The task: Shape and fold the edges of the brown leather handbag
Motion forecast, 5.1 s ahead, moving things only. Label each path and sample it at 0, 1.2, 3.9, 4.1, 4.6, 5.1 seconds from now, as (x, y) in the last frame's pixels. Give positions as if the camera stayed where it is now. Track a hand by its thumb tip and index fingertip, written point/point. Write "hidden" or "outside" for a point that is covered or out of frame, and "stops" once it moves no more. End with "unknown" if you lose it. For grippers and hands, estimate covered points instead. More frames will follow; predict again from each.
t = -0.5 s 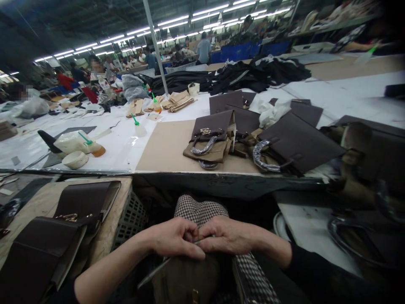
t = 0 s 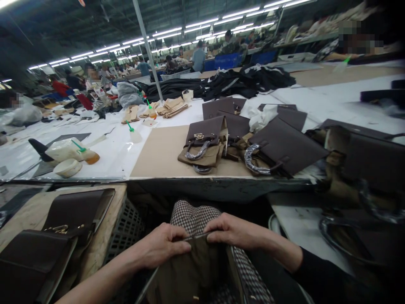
brown leather handbag with olive lining: (190, 274) (221, 287) hidden hidden hidden hidden
brown leather handbag with olive lining and wrapped handles: (204, 143) (204, 143) (218, 138) (228, 126) (255, 242) outside
left hand: (192, 249)/(188, 253) (217, 241)/(205, 243) (210, 130)/(204, 126) (208, 112)/(203, 119) unknown
right hand: (209, 242)/(208, 247) (251, 278)/(239, 272) unknown

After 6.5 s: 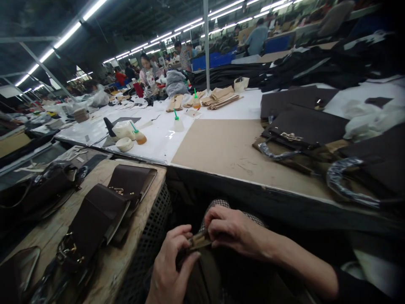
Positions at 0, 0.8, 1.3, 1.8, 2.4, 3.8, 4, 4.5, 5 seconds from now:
brown leather handbag with olive lining and wrapped handles: (221, 274) (232, 286) (226, 279) (224, 283) (227, 289) (243, 270) (244, 270) (240, 270) (240, 273)
left hand: (190, 251)/(190, 246) (201, 256)/(203, 261) (201, 254)/(193, 239) (201, 256)/(204, 249) (199, 255)/(204, 251) (206, 250)/(208, 255) (206, 248)/(207, 256) (209, 254)/(211, 250) (232, 234)/(226, 245)
right hand: (215, 244)/(215, 243) (221, 247)/(216, 241) (215, 238)/(216, 240) (214, 237)/(217, 241) (217, 243)/(219, 246) (246, 233)/(249, 239) (241, 233)/(245, 237) (238, 228)/(241, 234) (239, 234)/(243, 238)

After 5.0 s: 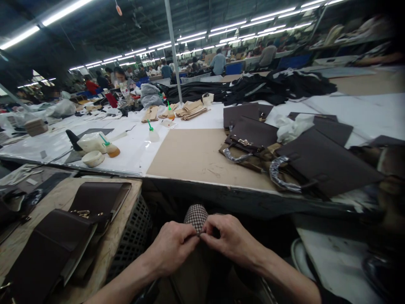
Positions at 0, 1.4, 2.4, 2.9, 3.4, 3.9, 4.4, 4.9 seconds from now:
brown leather handbag with olive lining and wrapped handles: (206, 274) outside (234, 253) (227, 267) (220, 282) (235, 297) stops
left hand: (199, 237)/(194, 249) (221, 286)/(232, 256) (232, 281)/(241, 276) unknown
right hand: (205, 235)/(209, 238) outside/(262, 273) unknown

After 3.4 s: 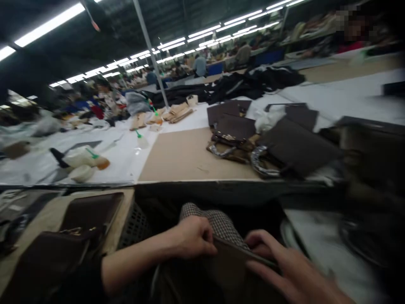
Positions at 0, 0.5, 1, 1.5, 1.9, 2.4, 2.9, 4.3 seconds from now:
brown leather handbag with olive lining and wrapped handles: (212, 275) (225, 286) (225, 286) (225, 289) (227, 295) (220, 277) (217, 280) (217, 267)
left hand: (221, 261)/(213, 254) (223, 253)/(215, 249) (222, 254)/(211, 247) (225, 258)/(224, 253) (227, 266)/(222, 250) (196, 247)/(200, 248) (194, 249)/(194, 251) (184, 281)/(190, 260)

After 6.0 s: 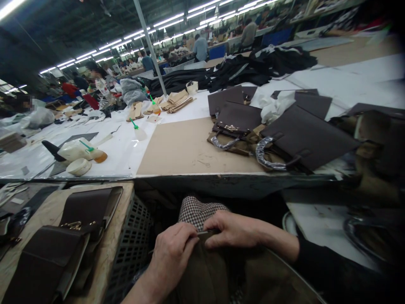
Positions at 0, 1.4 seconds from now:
right hand: (210, 249)/(217, 246) (212, 239)/(208, 239)

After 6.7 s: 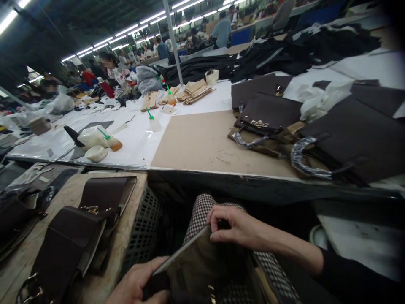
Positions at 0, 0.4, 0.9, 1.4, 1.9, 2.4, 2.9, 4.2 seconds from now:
brown leather handbag with olive lining and wrapped handles: (209, 272) (216, 275) (215, 276) (207, 286) (210, 282) (213, 272) (211, 269) (223, 291)
left hand: (166, 296)/(177, 259) (187, 277)/(188, 266) (184, 278)/(181, 266) (179, 289)/(171, 274) (177, 268)/(170, 277) (194, 258)/(194, 246) (203, 238)/(199, 244) (220, 244)/(214, 238)
right hand: (212, 239)/(216, 236) (217, 239)/(221, 238) (214, 234)/(219, 236) (206, 236)/(215, 240) (211, 235)/(216, 239) (213, 232)/(215, 235) (214, 231)/(217, 233) outside/(280, 271)

